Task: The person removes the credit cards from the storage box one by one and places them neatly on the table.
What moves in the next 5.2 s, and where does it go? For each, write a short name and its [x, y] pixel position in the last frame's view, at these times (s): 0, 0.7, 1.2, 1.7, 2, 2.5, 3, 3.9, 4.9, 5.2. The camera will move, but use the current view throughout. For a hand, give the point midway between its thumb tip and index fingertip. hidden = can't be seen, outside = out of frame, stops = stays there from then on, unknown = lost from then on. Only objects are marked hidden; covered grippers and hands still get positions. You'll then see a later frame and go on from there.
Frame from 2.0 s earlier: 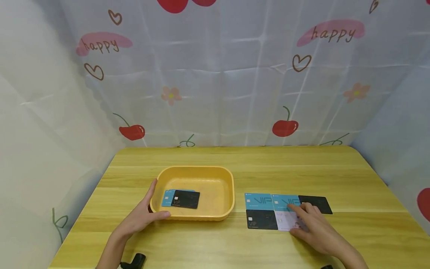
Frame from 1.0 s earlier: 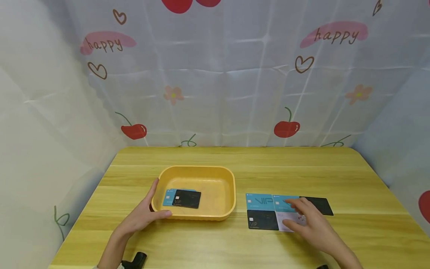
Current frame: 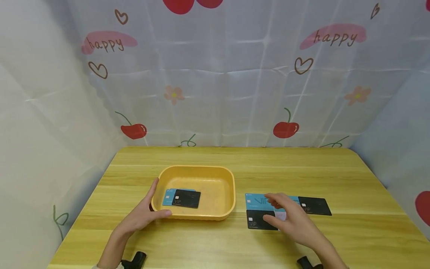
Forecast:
right hand: [264, 206] [251, 206] [242, 203] [225, 199] [218, 198] [201, 197] [196, 197] [190, 198] stops

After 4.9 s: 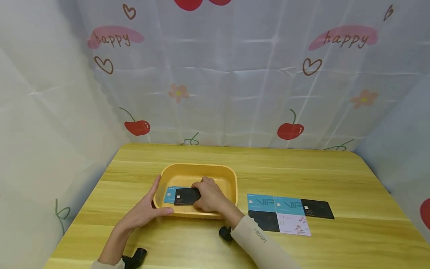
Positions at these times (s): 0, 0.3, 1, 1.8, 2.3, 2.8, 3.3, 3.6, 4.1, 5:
black VIP card: [188, 197] [188, 197] [185, 194] [190, 194] [198, 197] [208, 201] [219, 209] [227, 211] [239, 215] [268, 225]
right hand: [194, 197] [194, 196] [192, 195] [196, 194] [205, 199] [215, 203] [226, 209] [233, 212] [245, 215] [272, 226]

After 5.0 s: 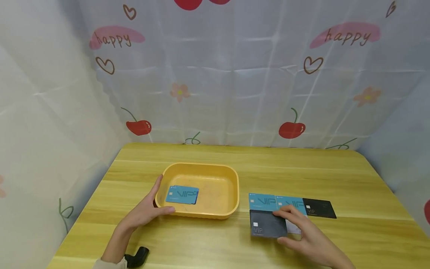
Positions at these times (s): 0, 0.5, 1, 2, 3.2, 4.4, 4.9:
black VIP card: [269, 224] [282, 229] [298, 231] [323, 227] [327, 227] stops
right hand: [273, 226] [287, 230] [302, 232] [328, 227] [333, 227] [335, 227] [332, 221]

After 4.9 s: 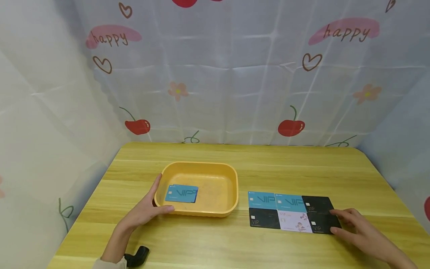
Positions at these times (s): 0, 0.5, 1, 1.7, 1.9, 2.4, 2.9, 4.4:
right hand: [331, 218] [314, 211] [289, 206] [259, 199] [253, 198] [236, 194] [217, 190] [187, 192]

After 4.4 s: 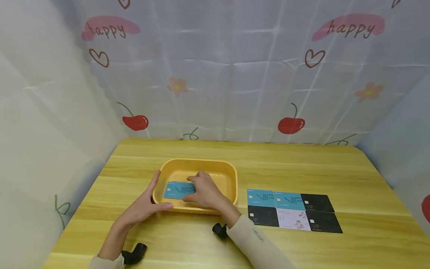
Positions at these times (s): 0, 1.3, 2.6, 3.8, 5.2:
blue VIP card: [180, 191] [180, 190] [179, 189] [193, 190] [223, 209]
right hand: [186, 189] [187, 193] [189, 190] [203, 193] [234, 213]

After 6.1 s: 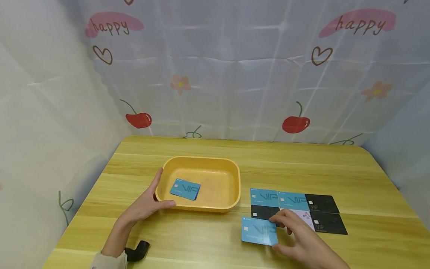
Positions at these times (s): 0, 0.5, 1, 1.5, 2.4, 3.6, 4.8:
blue VIP card: [259, 232] [264, 239] [267, 239] stops
right hand: [268, 234] [272, 242] [275, 243] [277, 241] [276, 243] [257, 222] [216, 198]

